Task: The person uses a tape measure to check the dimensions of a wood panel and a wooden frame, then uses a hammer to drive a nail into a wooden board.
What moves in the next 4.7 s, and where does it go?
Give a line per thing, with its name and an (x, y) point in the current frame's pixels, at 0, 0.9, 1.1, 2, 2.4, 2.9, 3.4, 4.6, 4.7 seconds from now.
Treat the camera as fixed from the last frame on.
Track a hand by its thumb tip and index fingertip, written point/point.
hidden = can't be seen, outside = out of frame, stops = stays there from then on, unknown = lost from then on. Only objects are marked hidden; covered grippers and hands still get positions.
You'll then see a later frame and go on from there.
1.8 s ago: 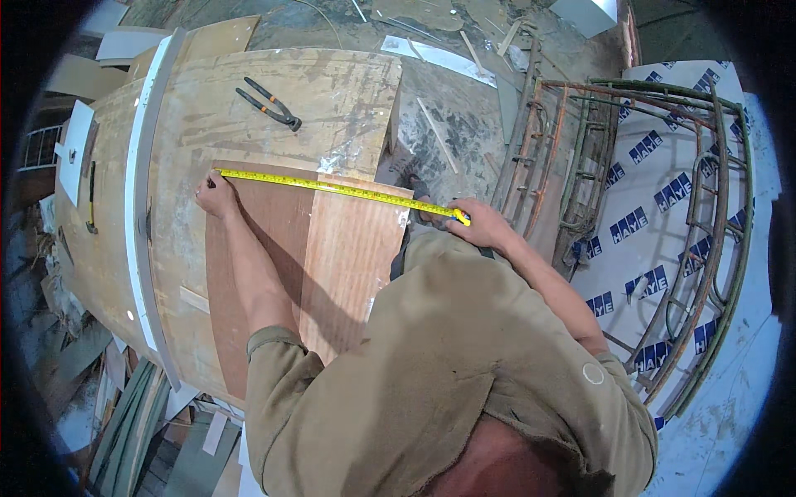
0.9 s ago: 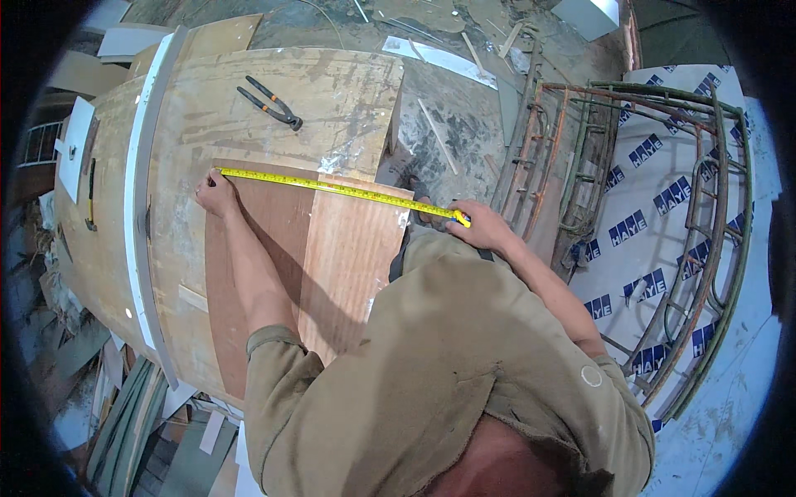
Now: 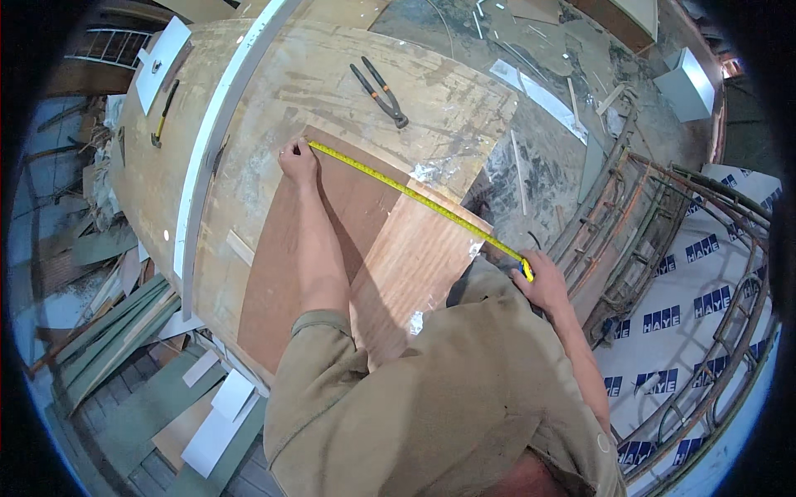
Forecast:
blue tape measure with yellow blade: (526, 270) (521, 291) (522, 291) (528, 278) (511, 267) (511, 284) (522, 283) (522, 274) (519, 274)
right hand: (515, 272)/(522, 252) (512, 286)/(518, 266) (514, 285)/(520, 266) (510, 276)/(517, 258) (487, 267)/(493, 247) (487, 277)/(494, 257) (497, 276)/(504, 262) (499, 270)/(503, 255) (496, 270)/(501, 255)

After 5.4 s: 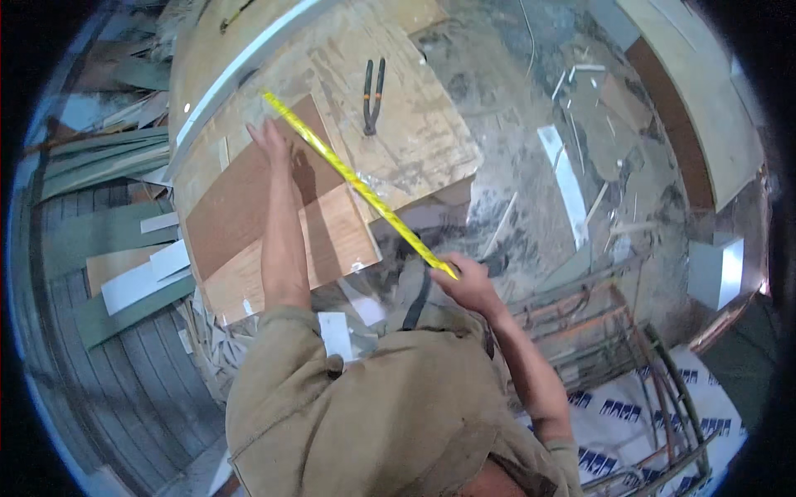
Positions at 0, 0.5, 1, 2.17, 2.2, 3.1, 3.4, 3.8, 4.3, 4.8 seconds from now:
blue tape measure with yellow blade: (449, 271) (579, 289) (603, 205) (380, 4) (372, 10) (350, 28) stops
T-shaped wooden fence with long white board: (236, 70) (236, 70) (236, 70) (236, 70) (236, 70) (303, 27) (297, 37) outside outside outside
left hand: (268, 115)/(259, 115) (500, 198)/(496, 186) (612, 178)/(600, 185) outside/(381, 3) (381, 1)/(371, 10) (431, 54)/(445, 78) (449, 73)/(453, 71) (419, 17)/(420, 15) outside outside
right hand: (436, 275)/(441, 266) (580, 268)/(576, 265) (607, 192)/(615, 189) outside outside outside outside outside outside outside

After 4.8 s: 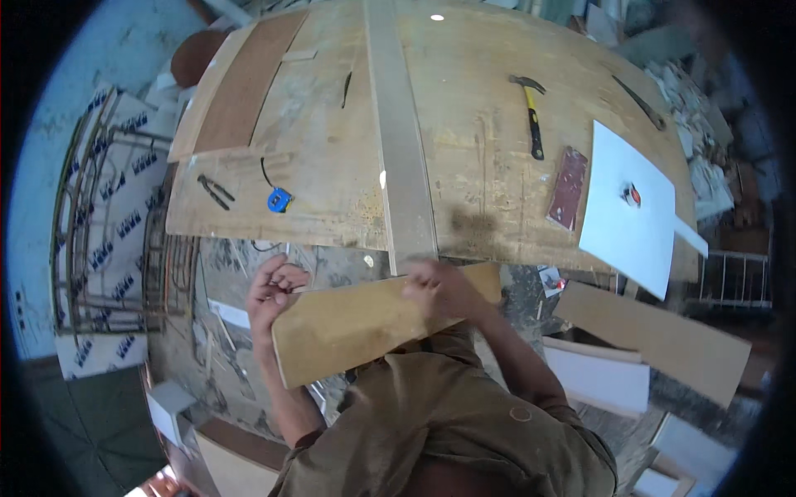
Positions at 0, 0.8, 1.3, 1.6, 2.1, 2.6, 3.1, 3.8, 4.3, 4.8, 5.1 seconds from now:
T-shaped wooden fence with long white board: (405, 174) (516, 115) (490, 130) (503, 127) (496, 162) (453, 175) (437, 182) (495, 172) (504, 178) (483, 174) (469, 170)
claw hammer with yellow and black handle: (532, 114) (538, 118) (538, 135) (548, 135) (556, 123) (577, 121) stops
left hand: (279, 300)/(283, 254) (436, 299)/(441, 283) (488, 275)/(470, 274) (481, 261)/(472, 256) (571, 251)/(573, 239) (576, 267)/(572, 247) (342, 305)/(330, 304) (367, 294)/(373, 286) (374, 281)/(381, 271) (342, 289)/(344, 294) (327, 290)/(323, 291)
right hand: (409, 290)/(405, 265) (527, 156)/(532, 142) (539, 179)/(540, 162) (552, 174)/(551, 160) (576, 161)/(572, 146) (567, 217)/(559, 208) (558, 280)/(548, 280) (573, 303)/(565, 305) (583, 300)/(571, 298) (563, 313)/(556, 316) (561, 307)/(556, 311)

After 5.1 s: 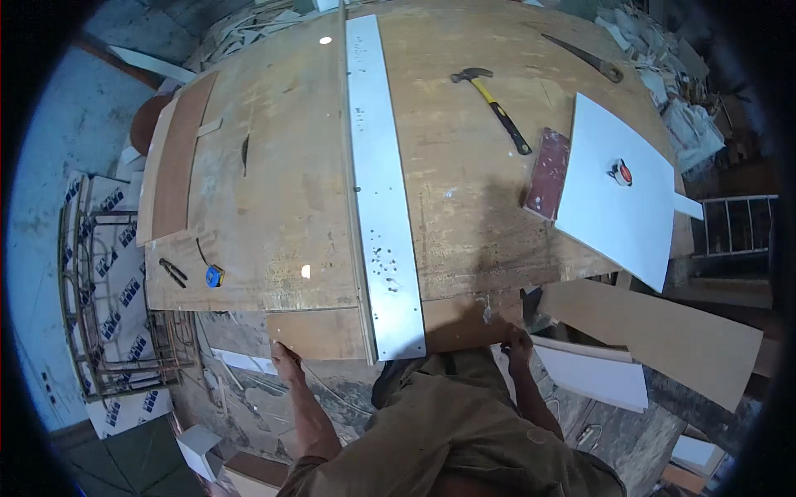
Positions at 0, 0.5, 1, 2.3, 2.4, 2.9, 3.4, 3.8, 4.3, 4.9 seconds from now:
blue tape measure with yellow blade: (214, 276) (214, 276) (214, 276) (239, 283) (228, 281) (222, 277) (201, 235) (210, 196) (221, 189) (221, 187)
T-shaped wooden fence with long white board: (382, 199) (444, 175) (472, 168) (481, 177) (472, 167) (483, 144) stops
left hand: (276, 339)/(278, 339) (310, 337)/(319, 340) (315, 343)/(306, 336) (246, 287)/(237, 261) (236, 284)/(230, 263) (225, 284)/(221, 247) (207, 234)/(209, 225) (207, 193)/(209, 191) (222, 183)/(224, 182) (224, 184)/(226, 183)
right hand: (512, 325)/(509, 328) (554, 314)/(548, 314) (539, 306)/(546, 297) (439, 321)/(457, 318) (396, 310)/(413, 300) (234, 273)/(241, 272) (266, 217)/(267, 221) (403, 157)/(420, 159) (381, 148)/(404, 138) (390, 149)/(410, 132)

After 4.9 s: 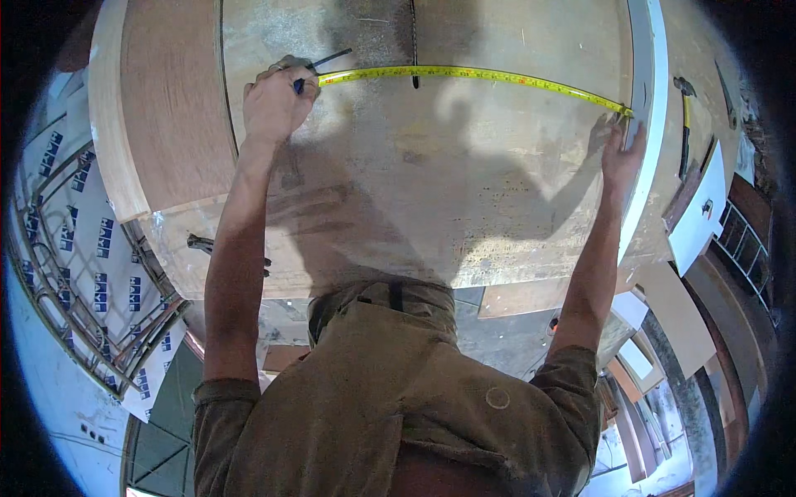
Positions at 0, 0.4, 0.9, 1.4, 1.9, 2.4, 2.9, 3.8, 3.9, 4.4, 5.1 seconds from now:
T-shaped wooden fence with long white board: (649, 118) (648, 124) (650, 124) (650, 129) (652, 130) (649, 148) (646, 138) stops
right hand: (618, 126)/(641, 122) (623, 170)/(636, 175) (625, 171)/(640, 180) (625, 175)/(641, 173) (629, 174)/(646, 167) (630, 173)/(643, 173) (629, 168)/(638, 167) stops

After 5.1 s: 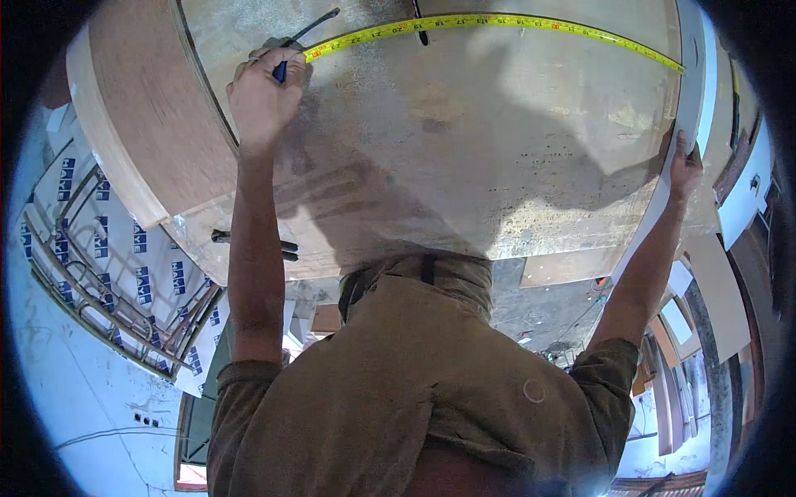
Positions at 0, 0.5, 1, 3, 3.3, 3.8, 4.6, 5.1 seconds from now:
blue tape measure with yellow blade: (282, 70) (285, 68) (286, 69) (271, 80) (340, 148) (426, 195) (516, 252) (516, 252)
T-shaped wooden fence with long white board: (698, 97) (699, 97) (700, 98) (699, 159) stops
left hand: (300, 55)/(296, 50) (301, 54)/(296, 49) (303, 56)/(297, 49) (286, 55)/(284, 47) (353, 126)/(331, 104) (428, 178)/(378, 167) (654, 158)/(639, 127) (659, 164)/(668, 140)
right hand: (681, 130)/(687, 130) (681, 131)/(687, 132) (680, 131)/(688, 132) (667, 112)/(686, 110) (665, 114)/(681, 106) (656, 113)/(669, 90) (711, 80)/(719, 77) (690, 138)/(689, 130)

